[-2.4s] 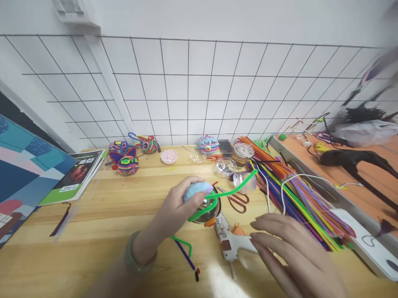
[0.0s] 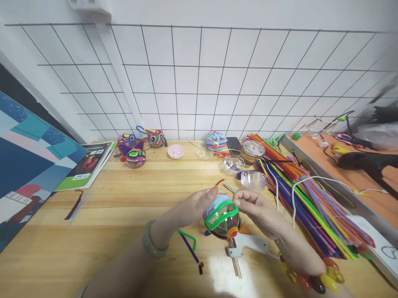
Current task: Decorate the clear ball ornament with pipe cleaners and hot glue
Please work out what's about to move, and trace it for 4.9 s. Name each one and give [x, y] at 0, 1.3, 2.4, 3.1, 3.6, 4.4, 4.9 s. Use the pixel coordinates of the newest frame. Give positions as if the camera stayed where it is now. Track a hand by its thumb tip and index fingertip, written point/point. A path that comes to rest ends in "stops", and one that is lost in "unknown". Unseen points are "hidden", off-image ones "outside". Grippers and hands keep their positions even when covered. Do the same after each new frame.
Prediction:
clear ball ornament with colorful decorations: [221, 216] [224, 224] [224, 226] [220, 226] [220, 226] [218, 219] [213, 218]
green pipe cleaner: [222, 212] [224, 223] [224, 226] [220, 226] [219, 226] [218, 223] [212, 222]
left hand: [219, 187]/[230, 205] [228, 205]/[233, 204] [230, 217]/[232, 208] [226, 215]/[227, 208] [227, 214]/[227, 209] [221, 194]/[222, 200] [210, 184]/[215, 183]
right hand: [233, 201]/[235, 205] [236, 208]/[241, 214] [233, 211]/[238, 216] [226, 214]/[233, 217] [226, 214]/[232, 216] [224, 209]/[228, 204] [219, 208]/[210, 189]

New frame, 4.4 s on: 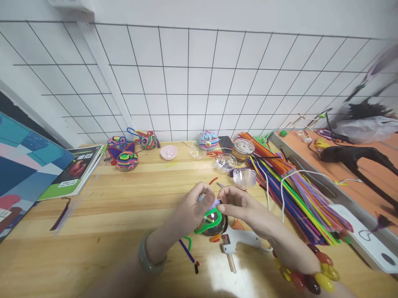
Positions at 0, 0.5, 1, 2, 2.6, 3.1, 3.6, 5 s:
clear ball ornament with colorful decorations: [211, 217] [206, 217] [207, 205] [229, 199] [236, 193] [226, 197] [223, 206] [213, 217]
green pipe cleaner: [210, 221] [205, 220] [206, 201] [230, 197] [242, 188] [229, 192] [224, 206] [211, 226]
left hand: [213, 192]/[214, 198] [201, 183]/[207, 182] [181, 165]/[197, 168] [186, 171]/[185, 177] [184, 173]/[185, 182] [215, 202]/[203, 191] [213, 222]/[203, 198] [212, 215]/[213, 200]
right hand: [216, 207]/[220, 202] [211, 206]/[202, 188] [216, 189]/[208, 185] [239, 182]/[227, 177] [245, 184]/[232, 183] [236, 174]/[220, 186] [234, 189]/[221, 182] [215, 215]/[206, 191]

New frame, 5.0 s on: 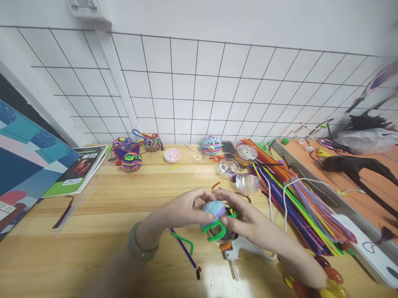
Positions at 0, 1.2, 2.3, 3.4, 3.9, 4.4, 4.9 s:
clear ball ornament with colorful decorations: [218, 220] [222, 216] [220, 215] [217, 212] [213, 212] stops
green pipe cleaner: [216, 229] [217, 220] [216, 219] [214, 215] [210, 218] stops
red-handled scissors: hidden hidden hidden hidden [230, 198] [240, 213] hidden
left hand: [218, 218]/[217, 204] [198, 186]/[200, 195] [203, 192]/[196, 189] [205, 189]/[200, 174] [213, 211]/[211, 182] [214, 212]/[211, 182] [216, 215]/[214, 182]
right hand: [219, 219]/[211, 195] [224, 208]/[220, 191] [224, 205]/[214, 189] [220, 201]/[213, 187] [214, 207]/[210, 187] [216, 211]/[210, 188] [216, 212]/[209, 187]

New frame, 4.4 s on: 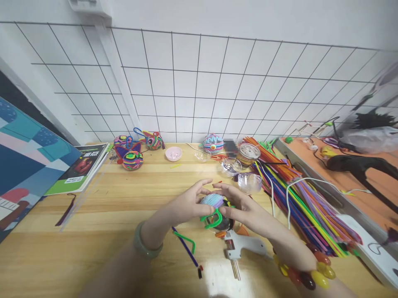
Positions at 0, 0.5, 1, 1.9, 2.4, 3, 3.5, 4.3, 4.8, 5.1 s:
clear ball ornament with colorful decorations: [216, 212] [216, 213] [215, 209] [197, 181] [196, 181] [200, 186] [201, 188] [194, 182] [186, 174] [183, 171]
green pipe cleaner: [213, 219] [213, 221] [213, 213] [196, 176] [201, 178] [211, 185] [211, 186] [196, 188] [187, 179] [180, 175]
red-handled scissors: [243, 213] hidden hidden hidden [242, 208] [226, 208] [223, 208] [223, 186] [216, 185] [210, 185]
left hand: [217, 212]/[213, 181] [219, 215]/[216, 181] [216, 208]/[213, 181] [193, 174]/[188, 158] [199, 178]/[188, 157] [206, 188]/[194, 162] [207, 188]/[195, 165] [198, 179]/[189, 164] [187, 168]/[178, 157] [179, 164]/[176, 157]
right hand: [219, 210]/[212, 187] [219, 211]/[211, 186] [222, 194]/[213, 182] [235, 201]/[233, 199] [238, 217]/[233, 199] [228, 212]/[225, 203] [223, 207]/[222, 203] [223, 187]/[221, 185] [215, 188]/[218, 193] [206, 185]/[205, 180]

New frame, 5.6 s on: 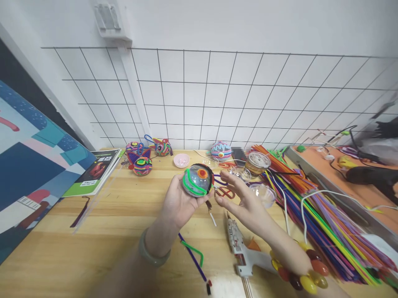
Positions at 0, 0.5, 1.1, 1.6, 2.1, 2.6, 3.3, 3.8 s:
clear ball ornament with colorful decorations: [198, 180] [204, 184] [211, 187] [221, 190] [220, 192] [216, 188] [219, 191] [221, 194]
green pipe cleaner: [193, 185] [200, 188] [209, 191] [219, 195] [218, 196] [212, 193] [211, 195] [211, 199]
left hand: [189, 173]/[198, 170] [195, 178]/[206, 173] [200, 181]/[212, 174] [198, 177]/[216, 177] [201, 177]/[219, 181] [214, 184]/[214, 180] [217, 198]/[216, 177] [223, 214]/[213, 175]
right hand: [218, 197]/[220, 173] [215, 195]/[215, 173] [223, 196]/[223, 176] [236, 200]/[235, 180] [234, 203]/[233, 182] [235, 207]/[235, 184] [234, 226]/[227, 210] [237, 226]/[235, 231]

